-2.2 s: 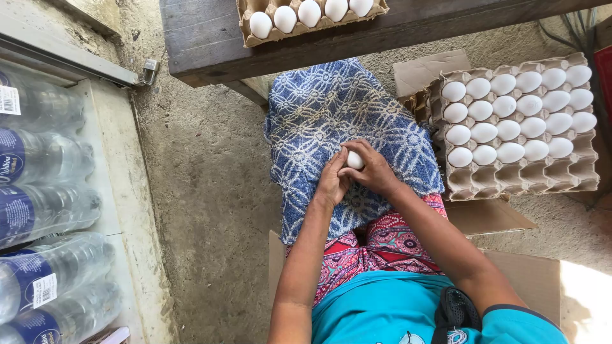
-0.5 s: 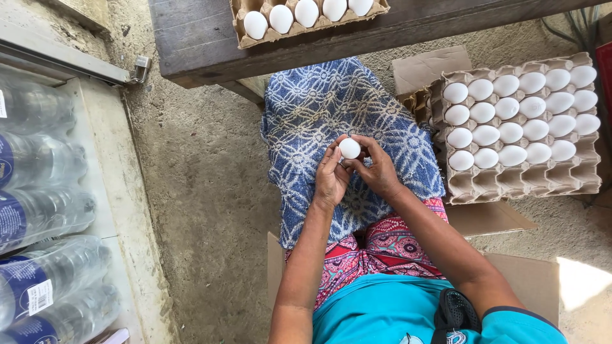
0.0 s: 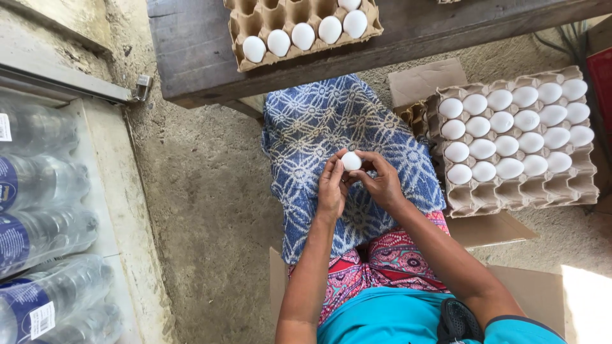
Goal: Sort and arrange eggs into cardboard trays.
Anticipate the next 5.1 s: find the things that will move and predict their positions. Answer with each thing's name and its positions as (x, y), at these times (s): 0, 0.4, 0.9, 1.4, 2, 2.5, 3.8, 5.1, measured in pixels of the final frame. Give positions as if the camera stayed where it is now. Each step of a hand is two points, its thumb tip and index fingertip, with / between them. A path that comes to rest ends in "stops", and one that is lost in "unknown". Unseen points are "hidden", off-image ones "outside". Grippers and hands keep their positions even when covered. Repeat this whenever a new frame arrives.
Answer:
white egg: (351, 161) (350, 156) (333, 42) (327, 28) (331, 32) (333, 33) (315, 3) (315, 3)
left hand: (338, 162)/(345, 151) (347, 163)/(342, 148) (331, 44)/(320, 21) (323, 28)/(311, 6) (324, 32)/(317, 15) (326, 30)/(319, 10) (374, 167)/(379, 152) (364, 169)/(360, 155)
right hand: (352, 173)/(356, 154) (358, 164)/(355, 144) (345, 42)/(343, 21) (332, 25)/(332, 4) (334, 27)/(333, 12) (334, 28)/(337, 14) (405, 201)/(406, 186) (542, 161)/(565, 148)

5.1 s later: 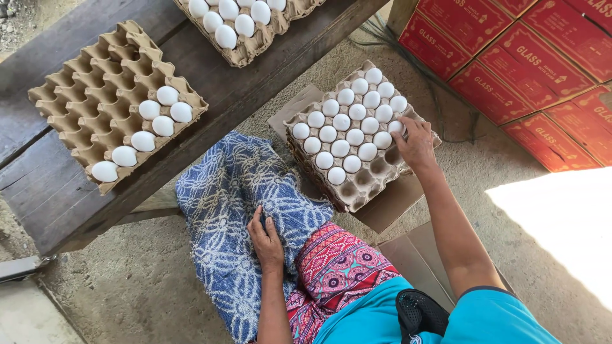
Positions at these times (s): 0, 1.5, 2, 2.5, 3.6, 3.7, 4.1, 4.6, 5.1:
white egg: (396, 128) (252, 245) (260, 235) (262, 238) (263, 239) (265, 240) (263, 239) (261, 237) (271, 235)
left hand: (267, 218)/(261, 207) (241, 237)/(252, 224) (245, 234)/(259, 216) (252, 230)/(264, 223) (253, 230)/(262, 224) (259, 228)/(262, 224) (251, 232)/(261, 225) (254, 231)/(262, 222) (267, 226)/(270, 219)
right hand: (393, 134)/(400, 117) (259, 234)/(252, 228) (260, 243)/(252, 225) (260, 251)/(253, 231) (263, 244)/(252, 231) (263, 247)/(252, 233) (260, 235)/(256, 232) (263, 242)/(249, 226) (263, 220)/(267, 222)

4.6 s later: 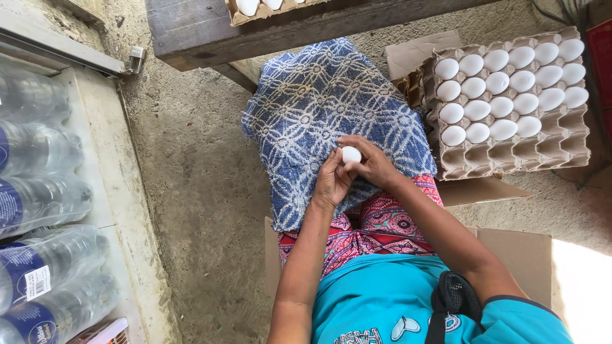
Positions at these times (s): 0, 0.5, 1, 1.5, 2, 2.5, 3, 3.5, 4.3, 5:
right hand: (345, 162)/(340, 140) (353, 142)/(351, 148) (338, 168)/(339, 146) (345, 152)/(341, 150) (354, 141)/(343, 146) (337, 171)/(335, 147) (339, 166)/(339, 147) (340, 166)/(341, 145) stops

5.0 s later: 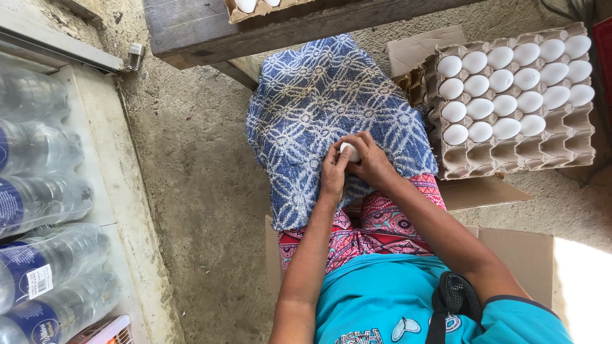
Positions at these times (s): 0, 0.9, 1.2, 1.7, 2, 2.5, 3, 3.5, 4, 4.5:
white egg: (350, 152) (342, 148) (342, 147) (338, 151) (310, 93) outside outside outside outside outside
left hand: (347, 148)/(348, 141) (332, 147)/(335, 143) (332, 148)/(333, 143) (341, 155)/(330, 147) (317, 101)/(293, 87) outside outside outside outside (232, 70)/(226, 66)
right hand: (344, 165)/(344, 138) (341, 158)/(341, 133) (343, 159)/(342, 135) (349, 160)/(347, 145) (341, 108)/(339, 93) outside outside outside outside outside

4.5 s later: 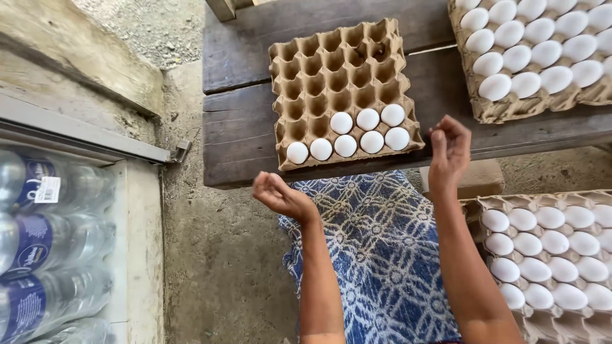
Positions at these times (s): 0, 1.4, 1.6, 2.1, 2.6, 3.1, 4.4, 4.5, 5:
white egg: (600, 297) (600, 297) (600, 297) (598, 268) (538, 265) (368, 277) (372, 281) (364, 279) (364, 277)
left hand: (270, 177)/(265, 174) (383, 239)/(382, 233) (383, 239)/(380, 233) (380, 242)/(379, 236) (374, 251)/(375, 242) (353, 251)/(368, 246) (362, 248)/(375, 239) (348, 244)/(366, 236) (351, 246)/(371, 240)
right hand: (437, 132)/(441, 123) (571, 274)/(588, 267) (557, 259)/(580, 252) (555, 253)/(577, 246) (514, 252)/(525, 235) (367, 261)/(363, 247) (372, 250)/(367, 244) (364, 268)/(360, 250) (356, 280)/(360, 249)

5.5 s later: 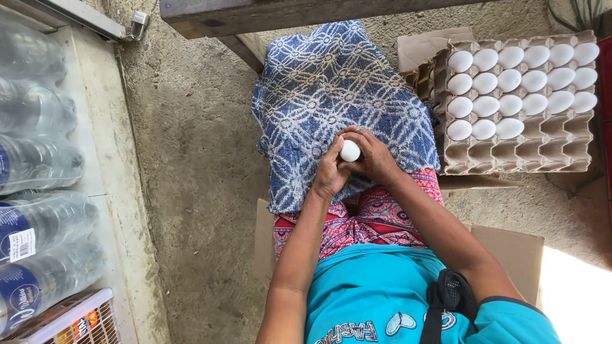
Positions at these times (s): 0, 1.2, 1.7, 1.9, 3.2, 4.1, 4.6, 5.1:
white egg: (349, 150) (348, 145) (353, 145) (358, 144) (360, 144) (361, 150) (332, 134) outside
left hand: (339, 136)/(354, 128) (336, 135)/(347, 125) (337, 138)/(347, 138) (341, 139)/(348, 141) (368, 153)/(352, 137) (363, 157)/(357, 139) (327, 138)/(322, 125) (296, 8)/outside
right hand: (341, 166)/(344, 135) (372, 126)/(374, 133) (344, 157)/(347, 134) (349, 151)/(351, 134) (353, 144)/(349, 129) (369, 133)/(358, 140) (347, 164)/(344, 152) (340, 178)/(336, 169)

